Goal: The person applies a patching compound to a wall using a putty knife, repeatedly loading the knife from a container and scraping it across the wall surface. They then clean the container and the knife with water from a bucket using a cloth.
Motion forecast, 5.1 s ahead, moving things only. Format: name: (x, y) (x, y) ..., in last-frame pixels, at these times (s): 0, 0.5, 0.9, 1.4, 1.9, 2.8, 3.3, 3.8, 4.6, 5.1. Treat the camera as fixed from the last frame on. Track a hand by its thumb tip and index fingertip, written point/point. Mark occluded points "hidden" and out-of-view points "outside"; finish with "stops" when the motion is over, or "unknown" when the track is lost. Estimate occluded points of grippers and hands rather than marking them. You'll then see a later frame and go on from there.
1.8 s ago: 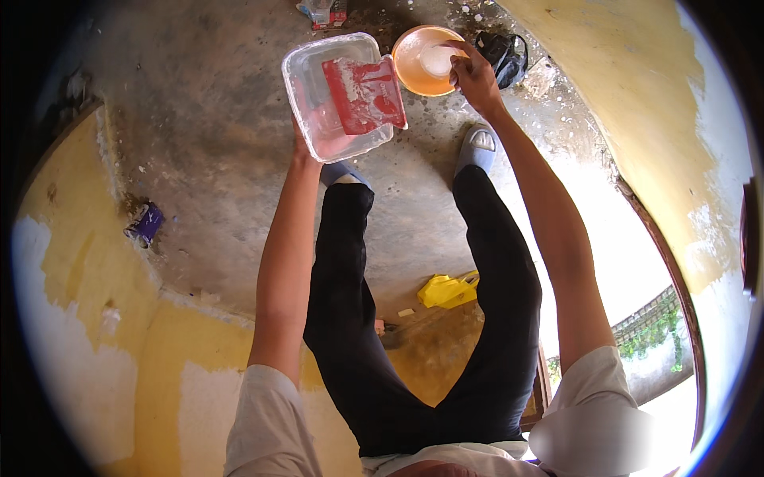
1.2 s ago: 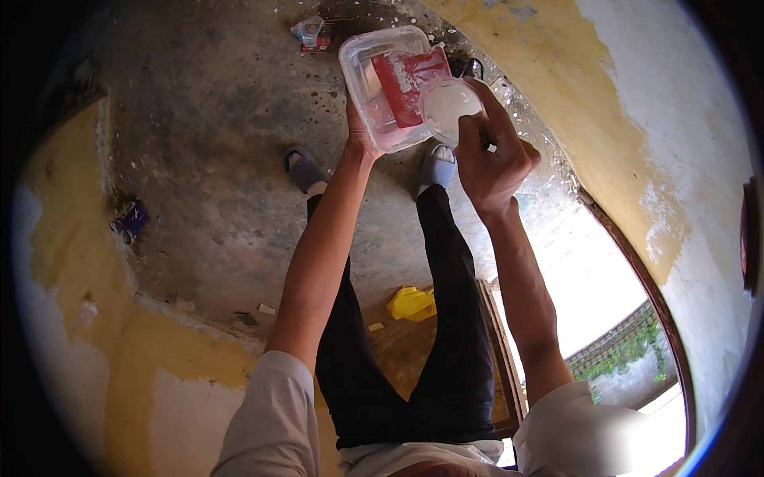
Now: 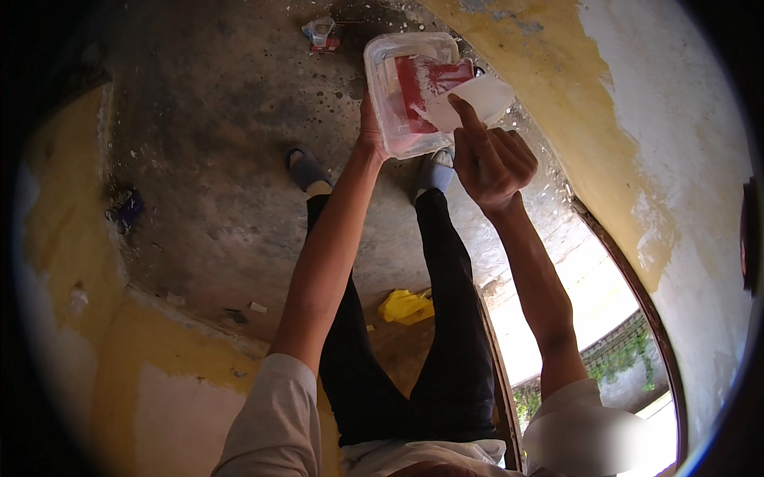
clear rectangular plastic container: (413, 95) (416, 90) (408, 93) (404, 91) (407, 84) (363, 97) (381, 97) (392, 108) (429, 95) (412, 88)
red plastic putty knife: (429, 86) (427, 80) (418, 84) (419, 89) (420, 82) (386, 95) (430, 93) (435, 109) (451, 101) (431, 96)
small clear plastic cup: (472, 104) (460, 99) (454, 95) (468, 92) (466, 69) hidden hidden hidden hidden hidden
left hand: (376, 69)/(424, 64) (377, 66)/(420, 60) (375, 66)/(423, 61) (372, 67)/(415, 61) (371, 63)/(418, 61) (340, 81)/(384, 75) (355, 85)/(398, 79) (359, 94)/(397, 91) (394, 81)/(404, 83) (370, 79)/(381, 80)
right hand: (469, 124)/(459, 100) (456, 135)/(427, 103) (464, 116)/(449, 89) (456, 121)/(434, 92) (470, 96)/(447, 69) (413, 110)/(421, 103) (440, 116)/(448, 105) (438, 119)/(439, 106) (443, 112)/(446, 97) (424, 104)/(432, 94)

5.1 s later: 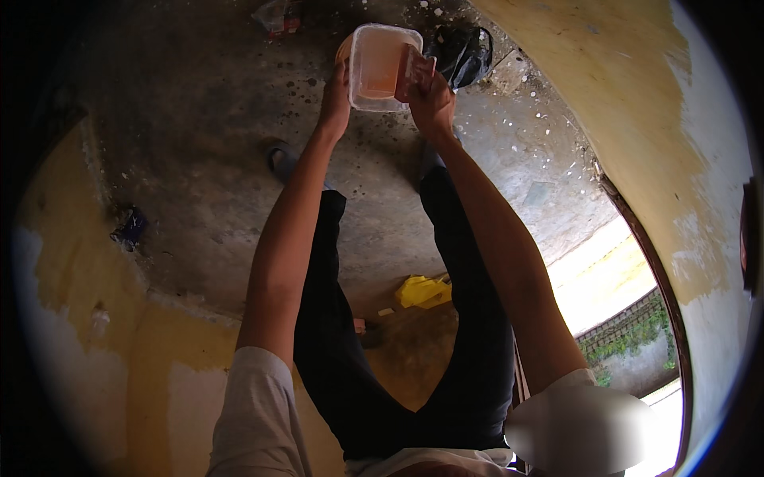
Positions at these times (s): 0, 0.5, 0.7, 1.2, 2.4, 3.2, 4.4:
black plastic bag of powder: (466, 56) (466, 56) (466, 56) (466, 56) (474, 116) (431, 292) (379, 264)
left hand: (335, 61)/(354, 59) (337, 55)/(353, 50) (338, 54)/(354, 51) (335, 61)/(343, 60) (345, 164)/(361, 167) (389, 184)/(419, 183) (374, 243)/(364, 227)
right hand: (410, 83)/(420, 68) (411, 83)/(418, 66) (408, 83)/(415, 65) (408, 83)/(418, 70) (471, 151)/(472, 142) (449, 360)/(455, 360) (375, 320)/(376, 312)

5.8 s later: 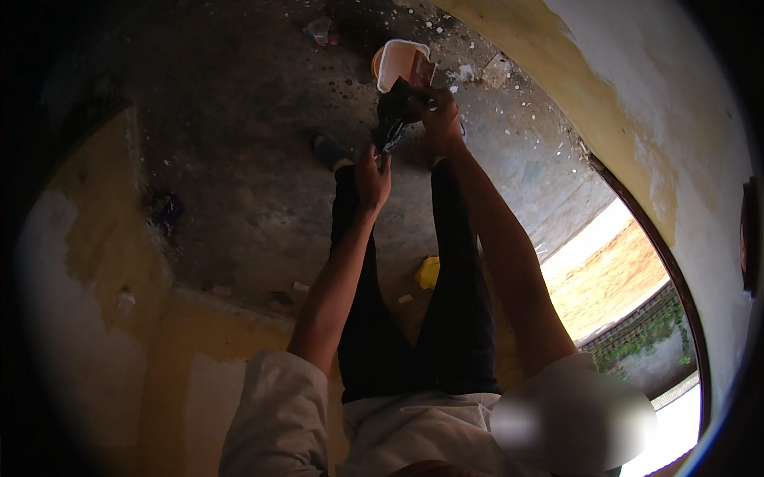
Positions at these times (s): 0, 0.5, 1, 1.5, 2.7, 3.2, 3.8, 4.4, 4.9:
black plastic bag of powder: (399, 112) (402, 93) (405, 84) (412, 81) (411, 56) (404, 64) (408, 64) (406, 62) (394, 69)
left hand: (388, 153)/(378, 148) (392, 116)/(383, 118) (411, 105)/(395, 94) (407, 97)/(389, 68) (406, 76)/(390, 61) (387, 82)/(376, 60) (391, 83)/(382, 72) (388, 85)/(381, 81) (409, 99)/(403, 92)
right hand: (411, 102)/(417, 90) (428, 71)/(426, 74) (428, 79)/(426, 77) (430, 67)/(427, 67) (420, 87)/(420, 80) (415, 93)/(418, 87) (420, 90)/(419, 84) (419, 85)/(424, 78) (418, 95)/(420, 79)

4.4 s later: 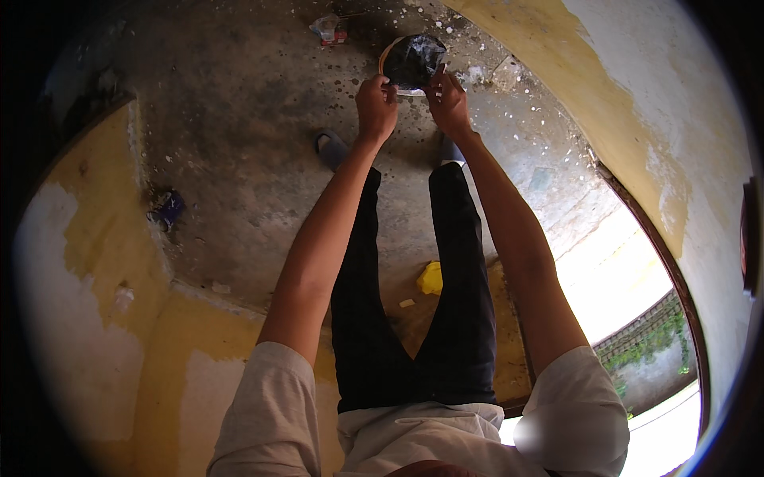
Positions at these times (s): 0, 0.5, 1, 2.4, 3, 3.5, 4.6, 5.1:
black plastic bag of powder: (414, 62) (404, 68) (426, 73) (434, 80) (442, 77) (437, 82) stops
left hand: (395, 85)/(388, 81) (417, 100)/(411, 93) (394, 94)/(396, 96) (408, 75)/(406, 80) (410, 85)/(408, 86) (409, 81)/(404, 82) (409, 80)/(398, 75) (411, 83)/(408, 77)
right hand: (427, 86)/(433, 79) (426, 96)/(429, 79) (443, 95)/(443, 87) (459, 104)/(458, 96) (472, 102)/(473, 95) (467, 103)/(469, 94) (467, 110)/(470, 100) (462, 112)/(464, 102)

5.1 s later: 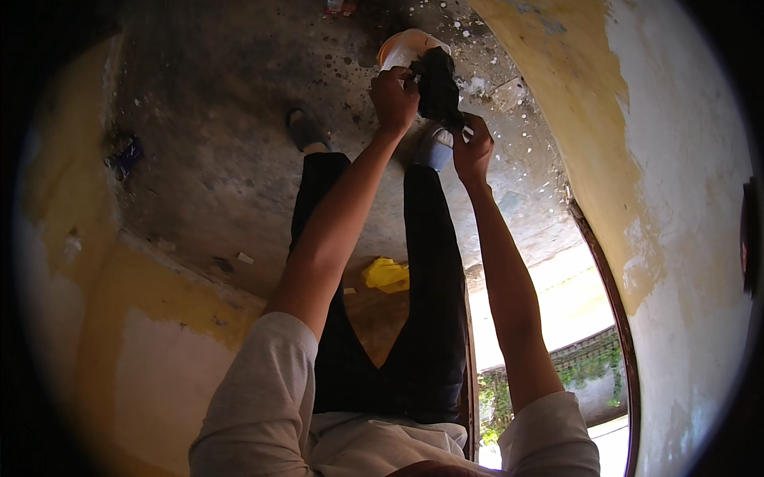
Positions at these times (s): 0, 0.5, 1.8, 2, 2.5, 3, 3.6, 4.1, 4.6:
clear rectangular plastic container: (411, 52) (411, 52) (411, 52) (411, 52) (411, 52) (411, 52) (411, 52) (413, 64) (409, 111)
red plastic putty knife: hidden hidden (438, 75) (438, 75) (438, 75) (438, 75) (438, 75) (437, 72) (465, 144)
black plastic bag of powder: (437, 87) (436, 86) (456, 110) (441, 120) (456, 127) (511, 89) (487, 62) stops
left hand: (409, 79)/(407, 72) (405, 77)/(404, 69) (431, 96)/(428, 102) (425, 114)/(419, 95) (451, 143)/(469, 131) (448, 137)/(452, 118) (381, 83)/(377, 75) (394, 69)/(382, 59) (349, 96)/(370, 95)
right hand: (455, 126)/(461, 115) (458, 128)/(462, 120) (456, 168)/(455, 148) (444, 176)/(439, 157) (475, 128)/(481, 125) (504, 110)/(528, 100) (435, 106)/(444, 99) (429, 79)/(438, 70) (456, 145)/(461, 115)

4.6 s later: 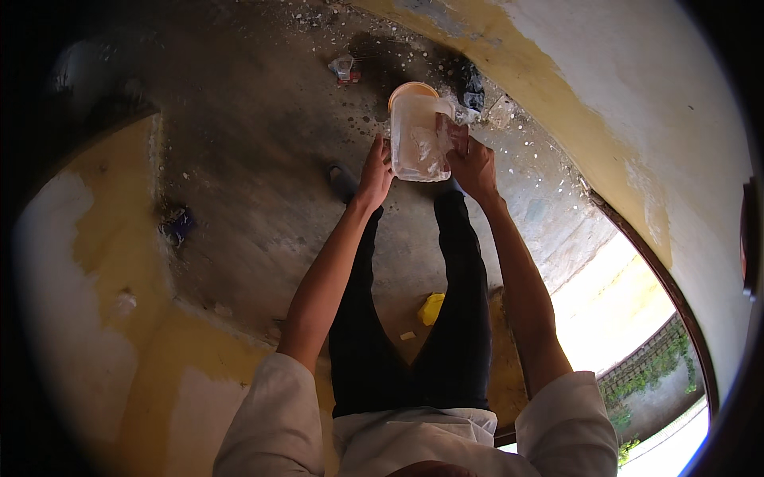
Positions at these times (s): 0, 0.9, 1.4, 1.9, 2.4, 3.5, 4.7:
clear rectangular plastic container: (420, 138) outside outside outside outside outside (140, 464)
left hand: (377, 137)/(391, 137) (268, 427)/(349, 373) (227, 474)/(286, 439) (166, 464)/(180, 440) (132, 401)/(143, 369) (114, 405)/(117, 382) (118, 386)/(124, 364)
right hand: (456, 150)/(454, 130) outside outside unknown

